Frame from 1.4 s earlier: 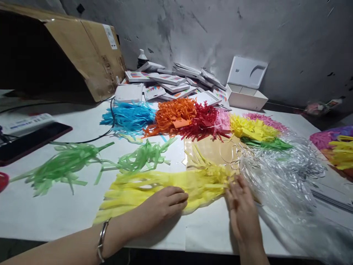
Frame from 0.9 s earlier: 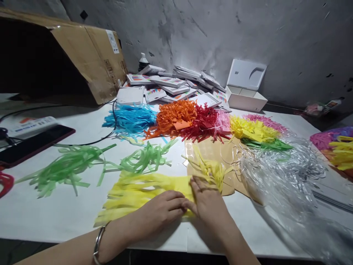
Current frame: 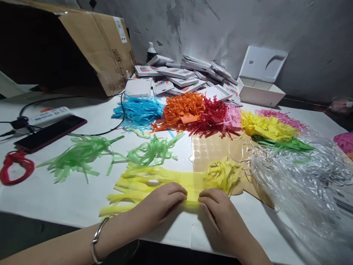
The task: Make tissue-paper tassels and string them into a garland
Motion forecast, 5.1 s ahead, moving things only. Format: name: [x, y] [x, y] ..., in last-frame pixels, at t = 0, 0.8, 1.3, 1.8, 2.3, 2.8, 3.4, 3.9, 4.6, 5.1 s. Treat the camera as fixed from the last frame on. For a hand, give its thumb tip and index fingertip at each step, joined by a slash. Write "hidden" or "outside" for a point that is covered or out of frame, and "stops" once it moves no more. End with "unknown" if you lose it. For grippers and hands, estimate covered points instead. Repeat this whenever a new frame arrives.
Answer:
yellow fringed tissue sheet: [191, 190] [190, 185] [188, 183] [191, 186] [189, 188] [189, 185] [190, 192] [188, 190] [191, 193] [193, 191]
left hand: [179, 200]/[188, 204] [181, 178]/[175, 189] [179, 178]/[180, 182] [184, 189]/[188, 194] [179, 181]/[175, 188] [183, 184]/[181, 179] [180, 194]/[178, 199] [179, 186]/[180, 191] [184, 190]/[182, 196] [185, 192]/[182, 198]
right hand: [204, 203]/[198, 204] [205, 184]/[204, 192] [198, 191]/[195, 194] [200, 192]/[195, 196] [202, 183]/[203, 191] [198, 186]/[197, 195] [204, 197]/[197, 194] [199, 192]/[195, 198] [204, 194]/[200, 201] [202, 191]/[199, 196]

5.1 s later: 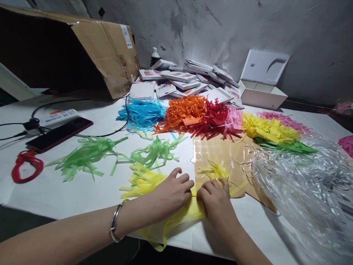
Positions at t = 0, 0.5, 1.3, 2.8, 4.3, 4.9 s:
yellow fringed tissue sheet: [194, 192] [199, 178] [312, 227] [321, 249] [264, 249] [220, 247]
left hand: [187, 193]/[184, 199] [193, 211]/[203, 205] unknown
right hand: [204, 192]/[200, 198] [210, 181]/[205, 184] outside/[330, 241] outside/[345, 237] [294, 247]/[280, 252] [240, 243]/[229, 252]

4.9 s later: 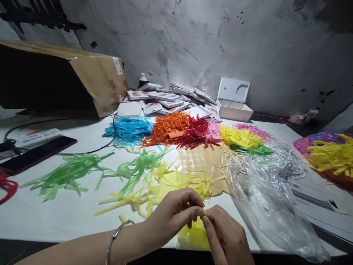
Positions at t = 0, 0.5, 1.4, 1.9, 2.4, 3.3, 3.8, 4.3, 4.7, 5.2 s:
yellow fringed tissue sheet: [196, 231] [175, 235] [104, 178] [107, 176] stops
yellow fringed tissue sheet: [168, 188] [168, 188] [172, 192] [179, 193] [180, 193] [173, 205] [173, 204] [173, 202] [174, 206] [171, 208]
left hand: [207, 210]/[201, 213] [179, 217]/[171, 222] [103, 153]/[110, 150] [172, 203]/[175, 207] unknown

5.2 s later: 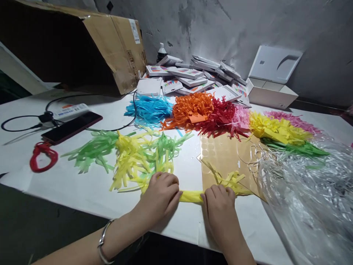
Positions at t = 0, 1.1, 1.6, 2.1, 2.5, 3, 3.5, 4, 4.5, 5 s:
yellow fringed tissue sheet: [191, 197] [191, 199] [192, 201] [194, 206] [197, 204] [194, 205] [199, 209] [200, 208] [212, 227] [243, 243]
left hand: [179, 189]/[176, 198] [185, 195]/[187, 203] [184, 197]/[187, 205] [185, 200]/[186, 207] [187, 192]/[184, 198] [189, 199]/[188, 206] [191, 202]/[189, 209] [194, 205]/[189, 211] [224, 236]/[211, 231] [255, 237]/[249, 242]
right hand: [206, 194]/[205, 203] [197, 201]/[193, 207] [205, 203]/[199, 204] [207, 213]/[201, 210] [212, 207]/[208, 210] [200, 207]/[196, 212] [215, 213]/[209, 216] [208, 213]/[202, 214] [227, 228]/[217, 226] [253, 241]/[257, 236]

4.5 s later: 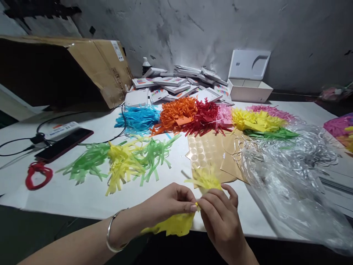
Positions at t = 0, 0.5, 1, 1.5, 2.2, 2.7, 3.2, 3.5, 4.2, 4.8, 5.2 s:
yellow fringed tissue sheet: [193, 207] [217, 214] [240, 217] [300, 237] [283, 214] [280, 213] [242, 219] [217, 219] [191, 222] [180, 211] [172, 201]
left hand: [201, 210]/[194, 212] [228, 208]/[226, 214] [249, 205]/[257, 216] [292, 187]/[303, 191] [280, 181]/[279, 186] [293, 193]/[283, 190] [249, 201]/[254, 208] [223, 204]/[226, 210] [189, 208]/[193, 211] [177, 213]/[178, 213] [163, 205]/[163, 207]
right hand: [206, 205]/[197, 205] [230, 213]/[228, 206] [247, 210]/[252, 191] [316, 217]/[287, 213] [310, 202]/[293, 204] [297, 204]/[282, 200] [250, 209]/[244, 219] [224, 211]/[221, 222] [197, 213]/[196, 226] [182, 212]/[182, 219] unknown

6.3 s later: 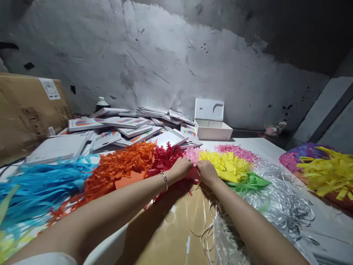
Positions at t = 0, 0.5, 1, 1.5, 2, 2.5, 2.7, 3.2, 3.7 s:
stack of light pink fringed tissue: [192, 160] [159, 144] [128, 220] hidden hidden hidden hidden hidden hidden
left hand: [197, 168]/[197, 163] [142, 132]/[146, 132] unknown
right hand: [194, 172]/[196, 166] [205, 172]/[205, 166] [227, 237]/[230, 224] outside unknown

